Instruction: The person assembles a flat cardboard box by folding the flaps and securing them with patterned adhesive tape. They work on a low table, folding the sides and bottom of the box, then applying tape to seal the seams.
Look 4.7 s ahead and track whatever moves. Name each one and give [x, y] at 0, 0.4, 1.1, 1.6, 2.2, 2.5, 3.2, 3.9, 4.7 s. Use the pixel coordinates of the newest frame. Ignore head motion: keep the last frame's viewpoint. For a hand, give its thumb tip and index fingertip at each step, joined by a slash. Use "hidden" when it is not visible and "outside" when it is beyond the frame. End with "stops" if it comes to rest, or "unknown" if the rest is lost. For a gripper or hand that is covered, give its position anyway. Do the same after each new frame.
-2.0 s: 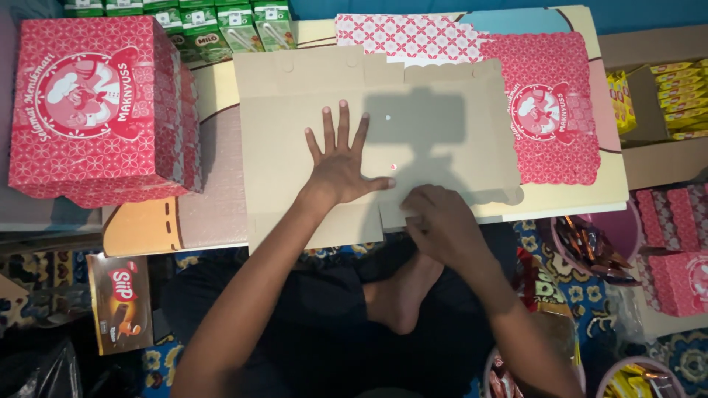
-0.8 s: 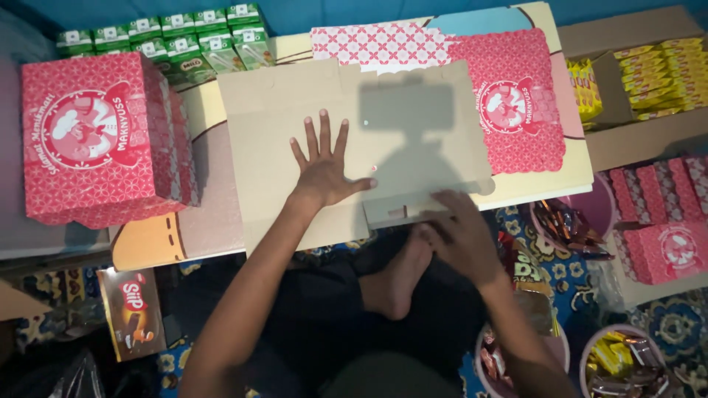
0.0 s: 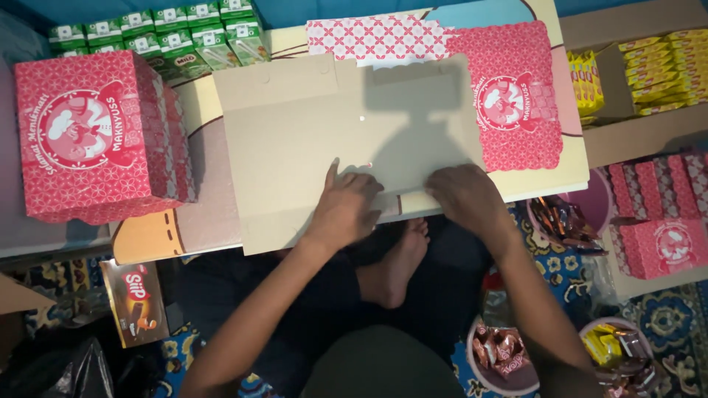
left hand: [374, 216]/[378, 188] [367, 189]/[379, 178] [376, 204]/[380, 191] [381, 190]/[385, 173] [394, 191]/[403, 182] [397, 190]/[406, 182] [410, 188]/[418, 180] [419, 219]/[422, 191] [400, 243]/[396, 208]
right hand: [430, 192]/[431, 185] [430, 183]/[427, 177] [410, 195]/[415, 187] [413, 187]/[419, 180] [450, 183]/[454, 179] [451, 182]/[453, 175] [465, 176]/[463, 169] [460, 188]/[462, 176] [413, 216]/[410, 191]

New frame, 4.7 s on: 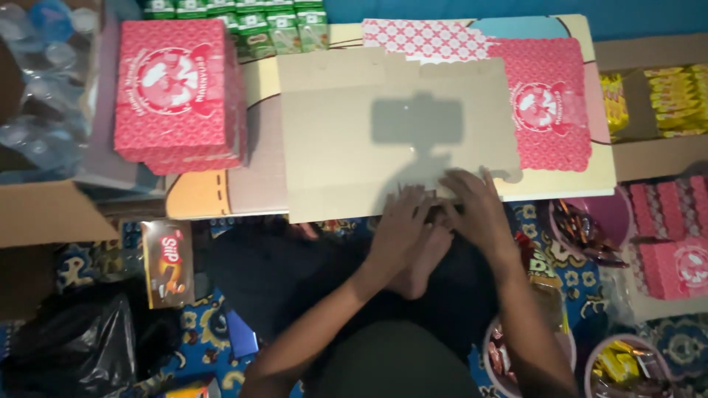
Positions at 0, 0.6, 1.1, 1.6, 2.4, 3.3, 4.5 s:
left hand: [428, 228]/[428, 194] [344, 227]/[338, 194] [337, 222]/[338, 188] [333, 216]/[336, 184] [328, 164]/[321, 141] [343, 149]/[328, 107] [342, 150]/[328, 108]
right hand: [443, 203]/[443, 179] [393, 223]/[402, 182] [398, 217]/[386, 183] [392, 207]/[383, 180] [381, 170]/[382, 157] [365, 182]/[364, 176] [382, 177]/[375, 167]

